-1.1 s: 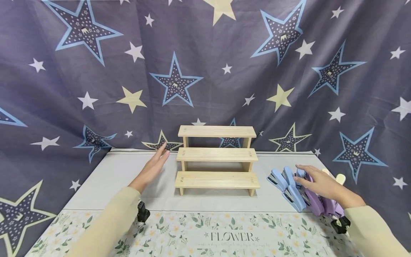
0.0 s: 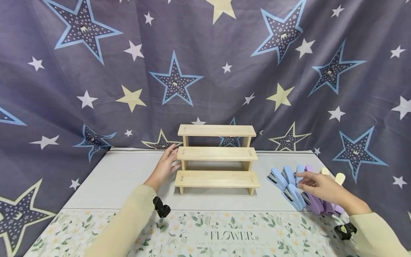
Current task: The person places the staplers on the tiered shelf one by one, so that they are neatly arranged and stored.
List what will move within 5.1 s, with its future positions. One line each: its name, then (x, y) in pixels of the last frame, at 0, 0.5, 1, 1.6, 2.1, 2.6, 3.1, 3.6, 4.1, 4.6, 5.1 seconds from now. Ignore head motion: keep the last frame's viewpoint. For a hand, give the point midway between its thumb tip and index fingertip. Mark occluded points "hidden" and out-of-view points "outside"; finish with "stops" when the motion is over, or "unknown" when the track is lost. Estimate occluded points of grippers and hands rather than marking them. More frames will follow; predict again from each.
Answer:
light blue stapler: (295, 197) (295, 197) (294, 197) (292, 198) (291, 194) (286, 179) (264, 163) (236, 151) (209, 132) (202, 126) (200, 123)
right hand: (291, 181) (290, 189) (291, 196) (288, 201) (289, 197) (282, 182) (261, 166) (233, 154) (205, 135) (197, 129) (195, 126)

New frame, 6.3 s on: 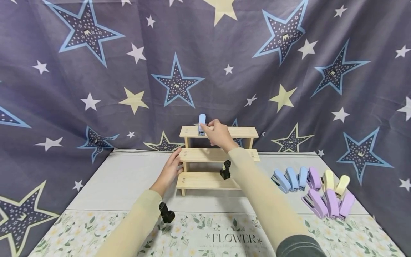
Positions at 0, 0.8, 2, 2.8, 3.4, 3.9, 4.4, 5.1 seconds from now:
light blue stapler: (281, 181) (281, 181) (281, 181) (282, 184) (283, 180) (283, 164) (264, 149) (231, 132)
right hand: (201, 126) (234, 140) (278, 175) (278, 187) (279, 182) (279, 167) (260, 152) (227, 136)

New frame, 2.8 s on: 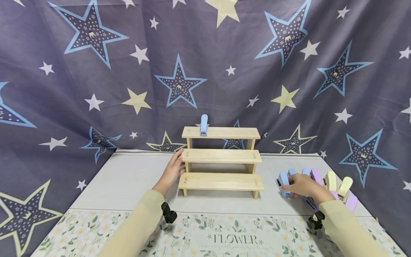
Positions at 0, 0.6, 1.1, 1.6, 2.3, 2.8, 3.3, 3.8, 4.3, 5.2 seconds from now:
light blue stapler: (284, 184) (285, 180) (285, 164) (266, 150) (233, 133) (223, 128) (222, 125) stops
right hand: (280, 188) (281, 183) (281, 168) (262, 153) (229, 136) (219, 131) (217, 127) (217, 127) (226, 130) (280, 166)

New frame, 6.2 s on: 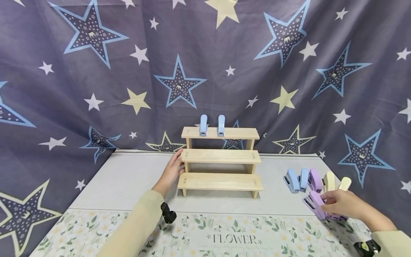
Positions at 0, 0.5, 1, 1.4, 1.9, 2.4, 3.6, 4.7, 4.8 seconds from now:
purple stapler: (315, 205) (316, 206) (316, 205) (310, 197) (293, 179) (271, 156) (241, 126) stops
right hand: (314, 203) (315, 209) (314, 207) (308, 201) (291, 182) (267, 159) (237, 130) stops

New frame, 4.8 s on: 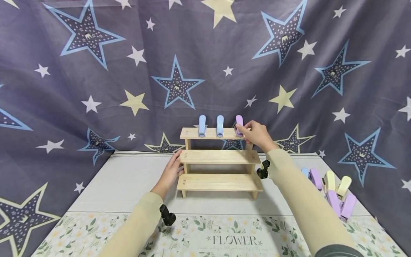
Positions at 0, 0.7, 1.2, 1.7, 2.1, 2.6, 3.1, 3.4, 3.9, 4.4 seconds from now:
light blue stapler: (291, 181) (291, 181) (291, 181) (291, 181) (291, 181) (291, 181) (291, 182) (291, 174) (278, 160) (247, 155)
right hand: (236, 129) (262, 142) (284, 158) (290, 175) (288, 181) (288, 185) (287, 184) (286, 177) (273, 162) (243, 159)

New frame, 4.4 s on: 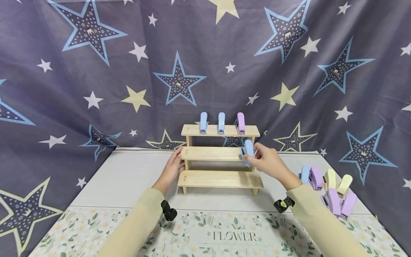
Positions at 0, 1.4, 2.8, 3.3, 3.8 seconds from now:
light blue stapler: (248, 153) (194, 148) (190, 146) stops
right hand: (245, 156) (191, 151) (185, 148) (192, 151) (212, 154)

